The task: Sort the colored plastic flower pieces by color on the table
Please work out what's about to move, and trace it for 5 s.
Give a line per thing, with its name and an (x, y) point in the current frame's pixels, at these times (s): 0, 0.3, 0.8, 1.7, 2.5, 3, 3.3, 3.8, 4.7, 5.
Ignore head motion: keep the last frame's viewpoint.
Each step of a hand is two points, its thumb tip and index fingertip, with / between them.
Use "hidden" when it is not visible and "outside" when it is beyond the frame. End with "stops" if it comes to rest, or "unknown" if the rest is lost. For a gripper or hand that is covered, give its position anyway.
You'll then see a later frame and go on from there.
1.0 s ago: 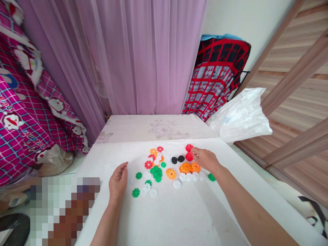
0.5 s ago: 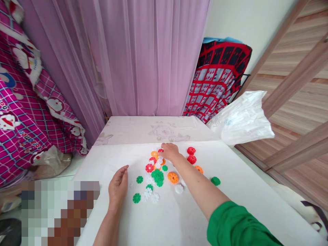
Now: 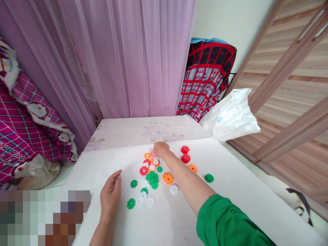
red flower piece: (153, 152) (176, 144) (186, 147) stops
red flower piece: (147, 163) (147, 163) (147, 163) (147, 163) (146, 160) (176, 146) (188, 155) (186, 158) stops
red flower piece: (144, 171) (144, 171) (144, 171) (144, 171) (144, 171) (144, 171) (144, 171) (144, 171) (144, 170) (153, 163)
right hand: (156, 152)/(155, 151) (178, 144)/(177, 145) (187, 147)/(189, 148) (154, 161)/(148, 160) (153, 164)/(146, 162) (177, 147)/(177, 147) (189, 155)/(191, 154) (188, 155)/(191, 155) (146, 173)/(145, 168) (158, 159)/(155, 161)

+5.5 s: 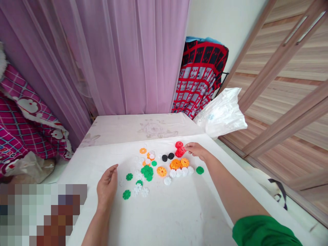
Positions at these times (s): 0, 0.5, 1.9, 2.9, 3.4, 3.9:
left hand: (116, 170)/(117, 166) (116, 170)/(117, 166) (117, 179)/(119, 173) (165, 174)/(165, 164) (161, 173)/(164, 165) (159, 179)/(162, 170)
right hand: (183, 149)/(185, 149) (184, 149)/(183, 151) (158, 181)/(160, 178) (182, 183)/(179, 187) (179, 184)/(174, 181) (169, 187)/(165, 179)

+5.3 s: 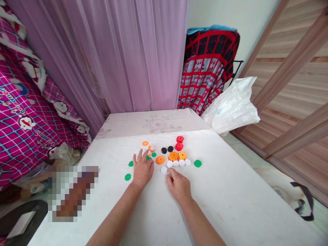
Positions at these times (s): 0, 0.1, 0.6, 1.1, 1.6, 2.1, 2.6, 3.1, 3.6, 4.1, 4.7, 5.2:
orange flower piece: hidden hidden hidden hidden hidden (152, 150) (152, 150) (152, 150) (152, 149) (165, 154) (162, 157) (162, 157)
left hand: (152, 164)/(153, 164) (151, 165)/(154, 164) (154, 165)/(159, 162) (156, 161)/(161, 158) (165, 162)/(169, 155) (146, 156)/(149, 150) (120, 156)/(121, 152) (121, 156)/(122, 151) stops
right hand: (169, 175)/(167, 171) (169, 175)/(167, 171) (170, 175)/(167, 171) (169, 175)/(167, 172) (169, 175)/(166, 174) (171, 175)/(167, 174) (157, 154)/(154, 152) (158, 146)/(155, 147) (156, 148)/(153, 144) (166, 158)/(163, 155) (163, 152)/(163, 153) (151, 152)/(151, 149)

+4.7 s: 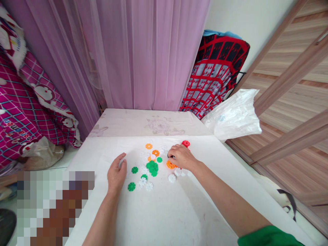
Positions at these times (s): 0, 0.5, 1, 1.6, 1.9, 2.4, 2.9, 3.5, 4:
orange flower piece: (156, 153) (155, 153) (165, 153) (172, 162) (170, 164) hidden hidden hidden hidden
right hand: (170, 158)/(170, 158) (156, 156)/(155, 152) (166, 157)/(161, 148) (174, 166)/(170, 158) (172, 169)/(167, 163) (164, 163)/(162, 162) (154, 159)/(151, 161) (154, 161)/(150, 163) (155, 160)/(153, 160)

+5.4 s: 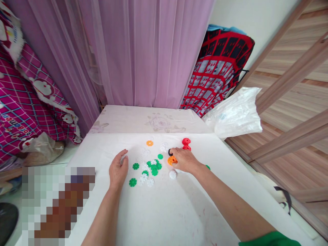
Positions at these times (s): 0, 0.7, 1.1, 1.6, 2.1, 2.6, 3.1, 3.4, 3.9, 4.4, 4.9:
orange flower piece: (150, 143) (150, 143) (150, 145) (173, 156) (173, 159) stops
left hand: (125, 157)/(126, 151) (125, 157)/(127, 151) (125, 157)/(127, 151) (125, 157)/(127, 151) (125, 156)/(126, 151) (125, 156)/(126, 151) (138, 179)/(133, 166) (143, 185)/(141, 171) (148, 183)/(148, 169) (150, 172)/(146, 159) (158, 143)/(159, 137)
right hand: (175, 162)/(171, 155) (151, 146)/(149, 140) (151, 147)/(149, 140) (175, 159)/(170, 146) (176, 161)/(171, 152) (203, 187)/(197, 186) (197, 193)/(191, 192) (198, 194)/(191, 193) (161, 177)/(157, 172) (157, 175)/(153, 169) (180, 179)/(173, 174)

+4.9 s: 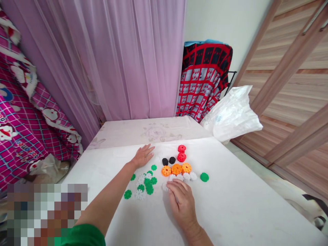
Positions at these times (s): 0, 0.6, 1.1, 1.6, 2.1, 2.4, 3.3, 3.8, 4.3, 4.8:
stack of white flower pieces: (165, 187) (165, 187) (165, 187) (165, 187) (166, 185) (166, 184) (195, 184) stops
left hand: (153, 154)/(154, 148) (156, 166)/(160, 164) (140, 178)/(139, 166) (142, 169)/(139, 160) (122, 174)/(125, 168) (125, 175)/(126, 168) (127, 176)/(126, 168) (123, 180)/(123, 171) (119, 179)/(121, 171) (120, 178)/(121, 171)
right hand: (172, 191)/(164, 186) (172, 189)/(165, 185) (170, 193)/(164, 190) (161, 203)/(156, 203) (169, 193)/(171, 184) (166, 189)/(170, 182) (195, 186)/(200, 177) (197, 188)/(198, 180) (160, 176)/(156, 171) (157, 175)/(155, 165)

